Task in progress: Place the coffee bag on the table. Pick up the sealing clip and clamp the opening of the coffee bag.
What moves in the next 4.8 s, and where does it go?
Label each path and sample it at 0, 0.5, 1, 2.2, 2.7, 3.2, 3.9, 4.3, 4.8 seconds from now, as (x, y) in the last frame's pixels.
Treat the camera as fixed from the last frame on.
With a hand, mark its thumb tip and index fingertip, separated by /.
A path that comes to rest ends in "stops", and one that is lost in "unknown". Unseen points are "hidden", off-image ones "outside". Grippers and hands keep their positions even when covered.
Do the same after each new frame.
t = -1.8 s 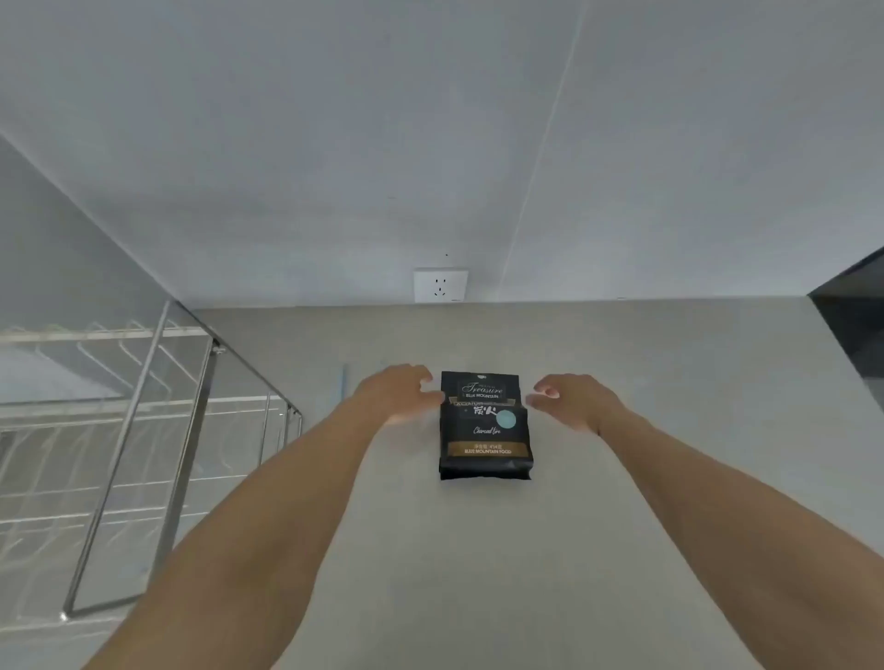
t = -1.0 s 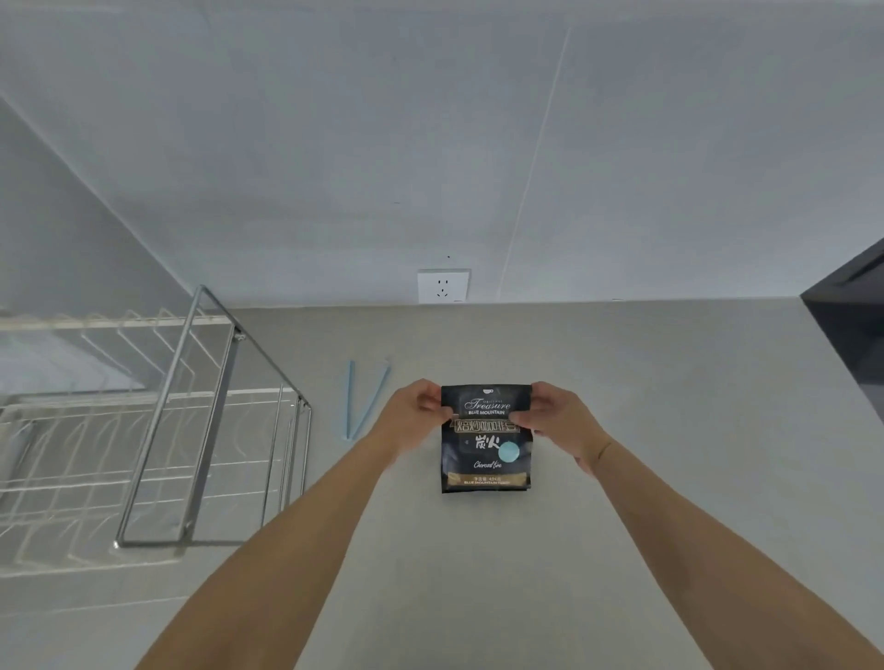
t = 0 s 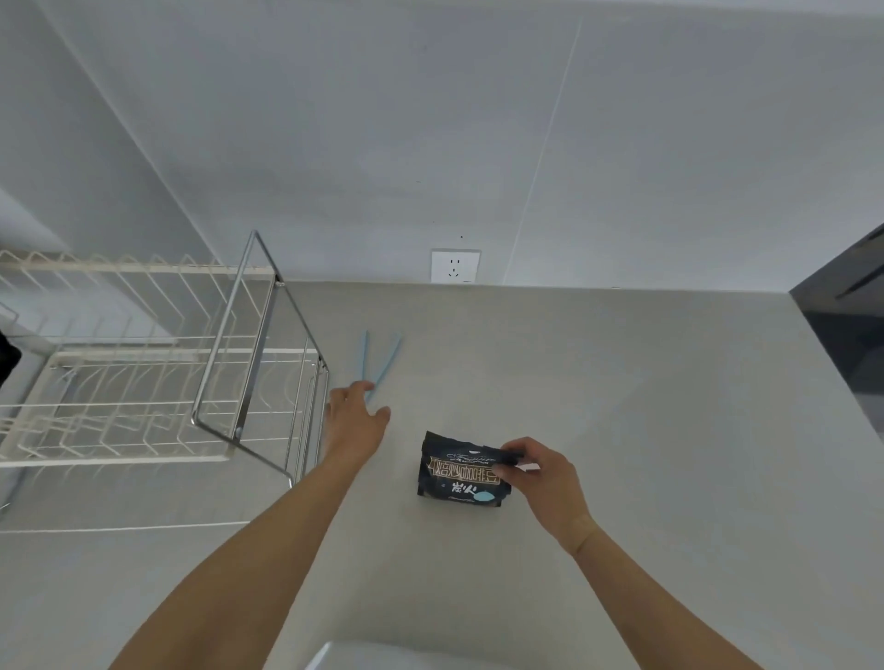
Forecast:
small black coffee bag: (466, 470) (466, 468) (466, 472) (469, 477) (490, 480) (496, 481) (494, 483) stops
light blue sealing clip: (374, 370) (380, 371) (417, 443) (483, 462) (512, 464) (525, 467) (524, 468) (520, 466) (515, 472)
left hand: (385, 409)/(375, 389) (365, 397)/(363, 394) (381, 463)/(388, 454) (453, 461)/(460, 432) (509, 464)/(502, 442) (503, 460)/(507, 448) (502, 458)/(504, 451) (502, 458)/(505, 449) (494, 449)/(501, 456)
right hand: (496, 468)/(497, 459) (496, 465)/(498, 456) (506, 464)/(502, 456) (509, 479)/(505, 464) (509, 478)/(510, 456) (522, 469)/(524, 459) (519, 467)/(521, 463) (511, 467)/(511, 456) (506, 467)/(515, 462)

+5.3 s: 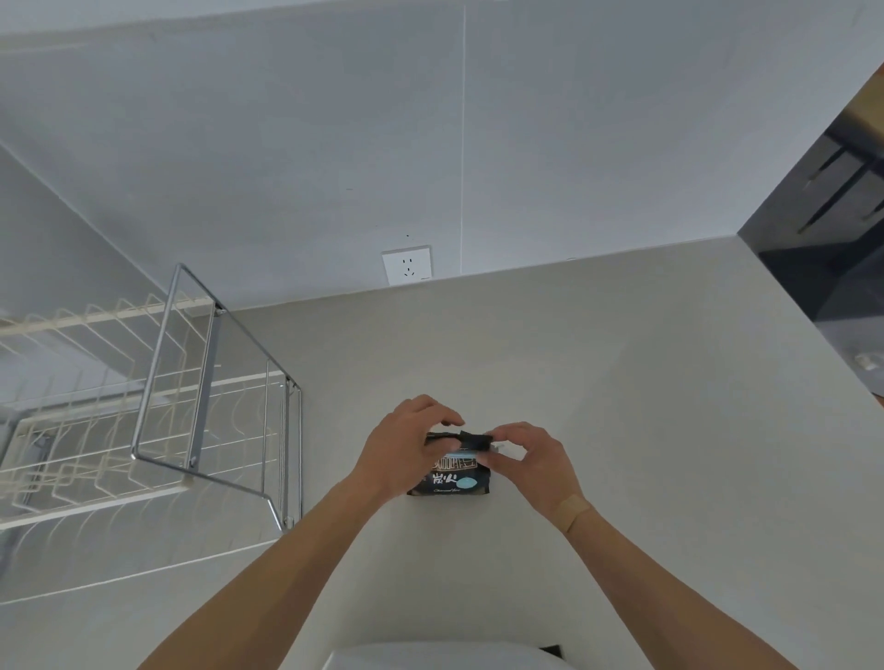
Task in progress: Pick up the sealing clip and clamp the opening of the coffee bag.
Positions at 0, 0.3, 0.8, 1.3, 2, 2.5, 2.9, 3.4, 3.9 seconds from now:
small black coffee bag: (453, 466) (438, 466) (427, 471) (426, 467) (426, 470) (417, 469) (427, 481) (441, 481) (459, 485)
light blue sealing clip: (460, 453) (424, 448) (424, 451) (424, 452) (421, 456) (409, 456) (424, 463) (451, 466) (471, 471)
left hand: (447, 438)/(455, 427) (405, 446)/(408, 434) (407, 442)/(410, 433) (396, 448)/(398, 436) (416, 463)/(414, 441) (389, 464)/(387, 449) (413, 459)/(406, 455) (416, 471)/(417, 443) (461, 457)/(466, 456)
right hand: (479, 452)/(479, 438) (431, 440)/(427, 429) (420, 435)/(417, 438) (426, 437)/(423, 440) (425, 442)/(419, 443) (409, 447)/(406, 443) (414, 446)/(412, 449) (479, 468)/(473, 454) (479, 473)/(485, 462)

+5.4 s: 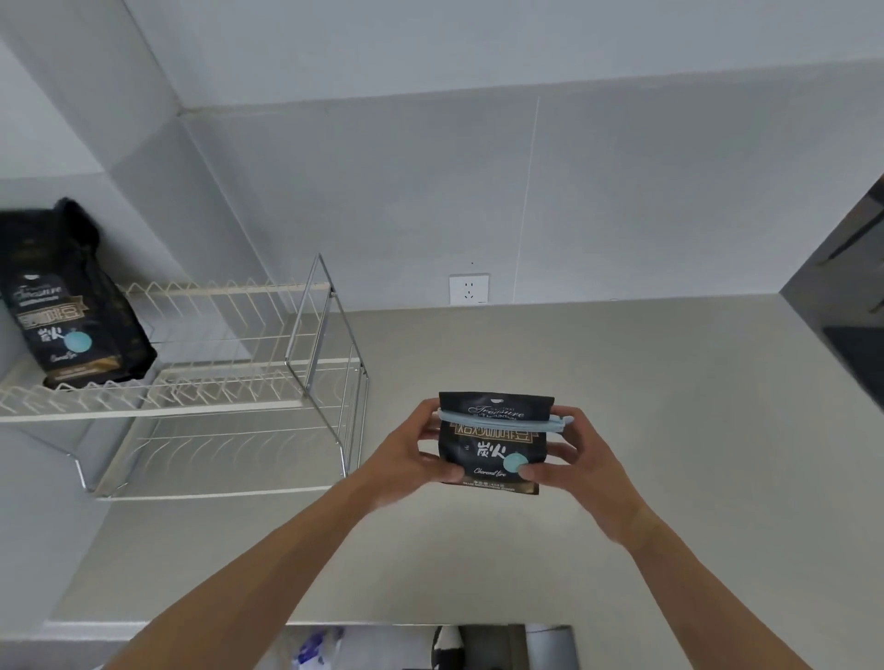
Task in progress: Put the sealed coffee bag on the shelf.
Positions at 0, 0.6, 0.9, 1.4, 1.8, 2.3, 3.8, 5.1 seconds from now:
small black coffee bag: (493, 442) (352, 329) (191, 293) (188, 329) (199, 341) (213, 312) (210, 315) (203, 310)
light blue sealing clip: (501, 423) (360, 299) (197, 263) (194, 310) (206, 321) (220, 287) (216, 289) (208, 291)
left hand: (458, 474)/(461, 408) (299, 372)/(291, 299) (156, 335)/(142, 269) (158, 360)/(153, 303) (168, 368)/(174, 318) (186, 337)/(181, 291) (192, 344)/(176, 285) (186, 328)/(162, 274)
right hand: (519, 472)/(535, 418) (373, 357)/(399, 293) (223, 321)/(248, 266) (205, 352)/(220, 298) (220, 367)/(249, 307) (227, 324)/(271, 285) (213, 337)/(267, 275) (208, 320)/(254, 267)

